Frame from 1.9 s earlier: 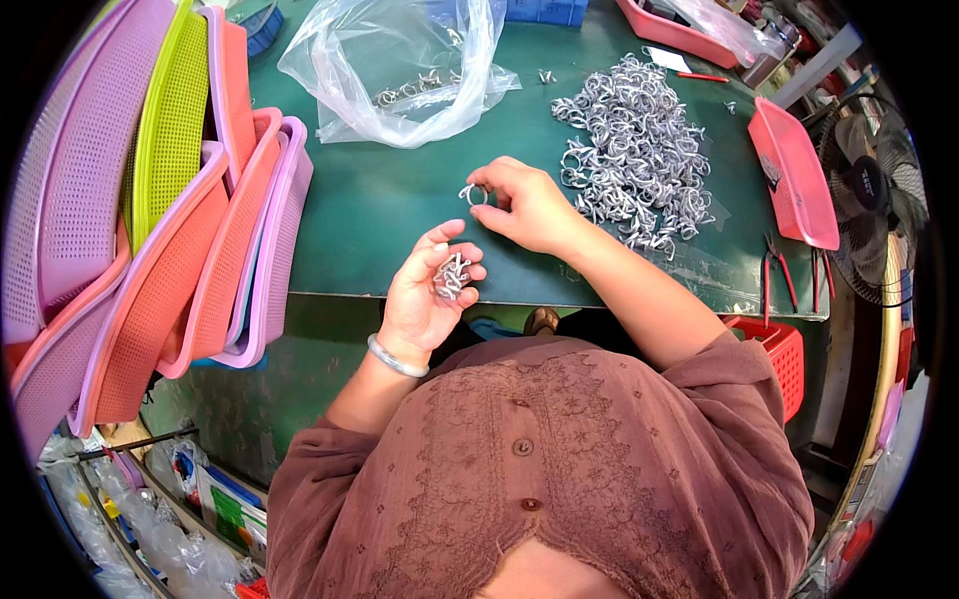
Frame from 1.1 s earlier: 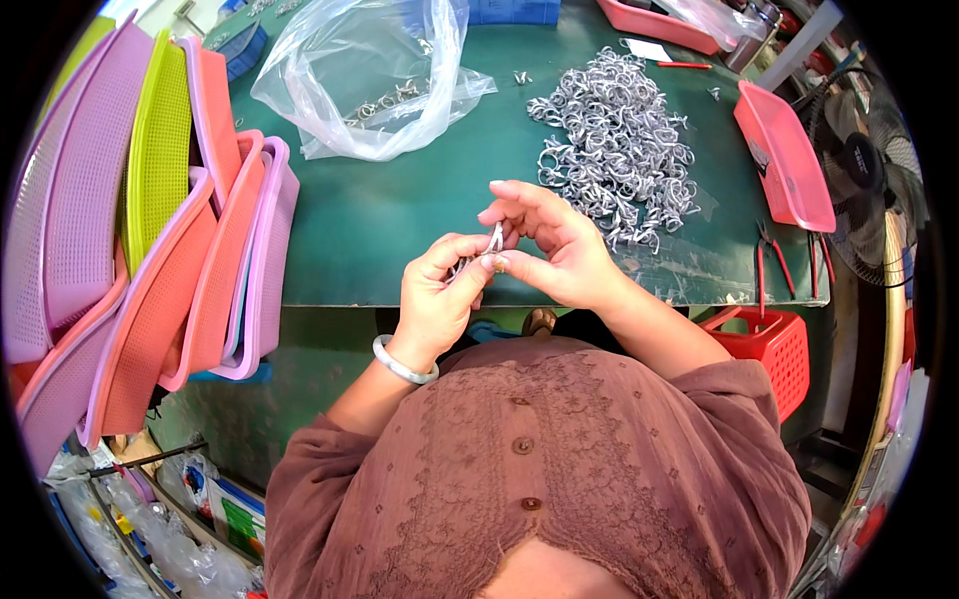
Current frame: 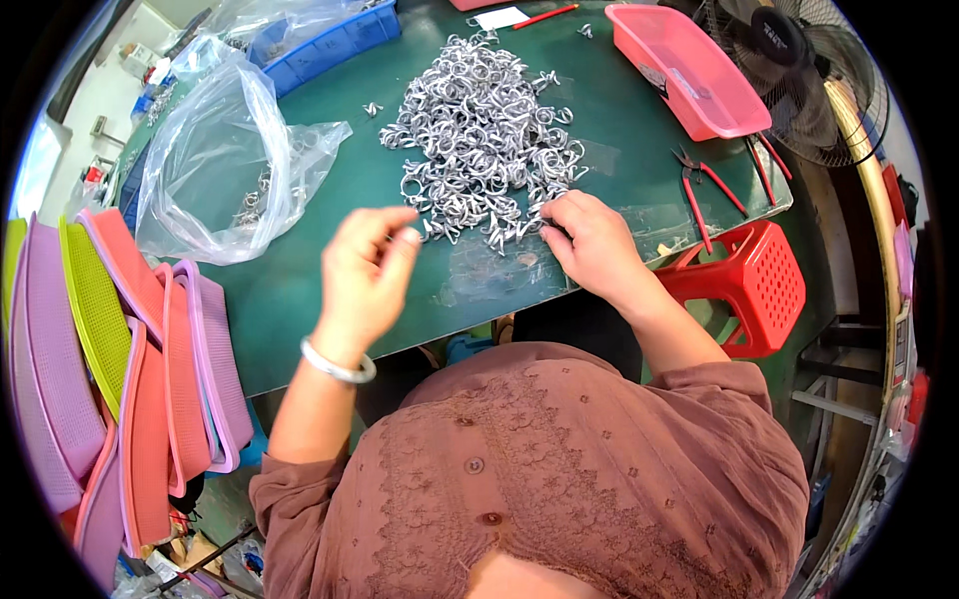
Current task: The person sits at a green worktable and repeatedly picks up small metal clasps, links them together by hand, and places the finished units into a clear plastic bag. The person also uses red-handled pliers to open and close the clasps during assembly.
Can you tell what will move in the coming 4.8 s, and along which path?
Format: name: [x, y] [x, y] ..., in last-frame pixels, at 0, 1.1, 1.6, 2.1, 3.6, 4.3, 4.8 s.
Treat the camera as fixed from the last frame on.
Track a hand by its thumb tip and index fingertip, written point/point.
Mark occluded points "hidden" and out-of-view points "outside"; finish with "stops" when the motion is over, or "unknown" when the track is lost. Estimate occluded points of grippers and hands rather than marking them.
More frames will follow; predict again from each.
silver metal clasp: [539, 219] [533, 224] [504, 243] [494, 247] [450, 298] [458, 300] [465, 301]
silver metal clasp: hidden hidden hidden hidden [495, 236] [505, 247] [482, 267]
left hand: [408, 234]/[410, 218] [470, 262]/[491, 232] [489, 254]/[494, 235] [469, 248]/[483, 246] [454, 275]/[464, 262] [483, 266]/[491, 252] [462, 255]/[483, 264]
right hand: [549, 231]/[548, 216] [537, 221]/[534, 219] [516, 231]/[510, 236] [506, 232]/[491, 238] [509, 244]/[510, 235] [509, 238]/[505, 234] [499, 260]/[491, 225]

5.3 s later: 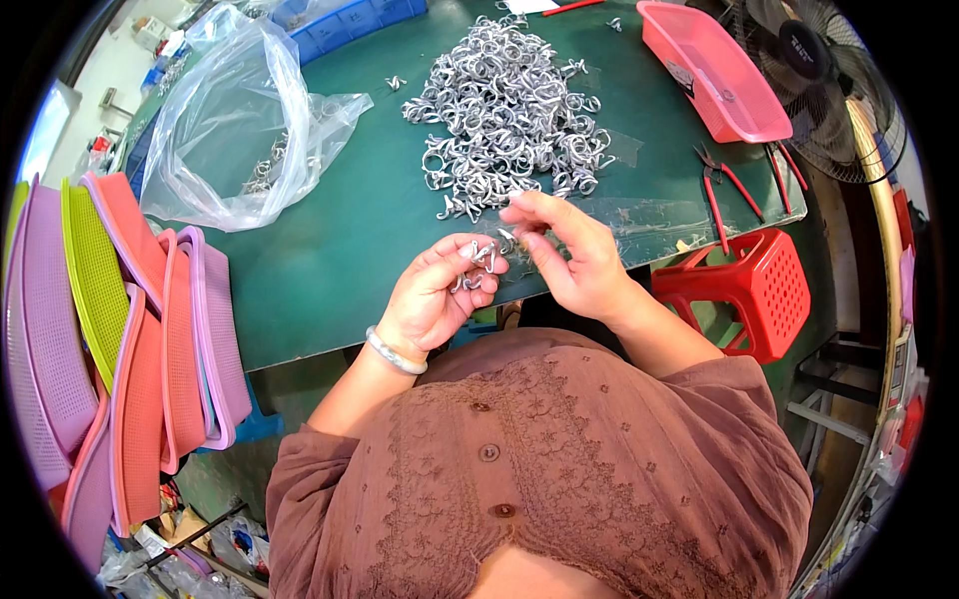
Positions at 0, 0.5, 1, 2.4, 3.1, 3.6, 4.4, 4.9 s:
silver metal clasp: [481, 255] [464, 253] [460, 251] hidden hidden hidden hidden hidden
silver metal clasp: [508, 240] [507, 239] [509, 242] [508, 257] [491, 268] [498, 258] hidden hidden
silver metal clasp: hidden hidden hidden hidden hidden hidden [547, 210] [534, 229]
left hand: [464, 248]/[487, 240] [450, 248]/[472, 240] [447, 250]/[469, 242] [500, 266]/[497, 258] [488, 266]/[482, 256] [472, 263]/[468, 249] [470, 263]/[472, 253] [485, 263]/[488, 247]
right hand: [532, 237]/[518, 201] [511, 257]/[519, 234] [516, 259]/[521, 243] [506, 274]/[504, 240] [500, 286]/[498, 229] [509, 274]/[505, 226] [576, 219]/[582, 206] [546, 241]/[549, 233]

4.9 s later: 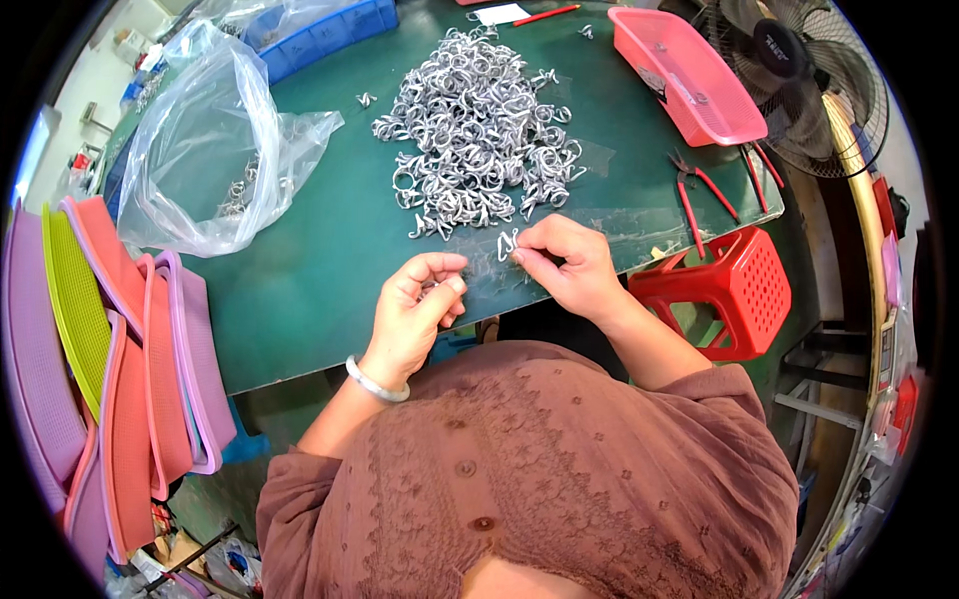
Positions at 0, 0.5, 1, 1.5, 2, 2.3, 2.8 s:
small bunch of silver metal clasps: [429, 288] [445, 291] [441, 296] [428, 294] [400, 285] [181, 167] hidden
silver metal clasp: [506, 244] [476, 271] [472, 282] hidden hidden hidden hidden
left hand: [458, 280]/[461, 264] [484, 286]/[483, 255] [480, 296]/[473, 266] [420, 274]/[426, 269] [393, 254]/[401, 244] [210, 135]/[205, 135] [429, 215]/[432, 186]
right hand: [519, 256]/[522, 247] [497, 283]/[490, 263] [491, 287]/[487, 255] [492, 229]/[495, 219] [472, 221]/[480, 209] [462, 191]/[464, 186] [479, 191]/[463, 192]

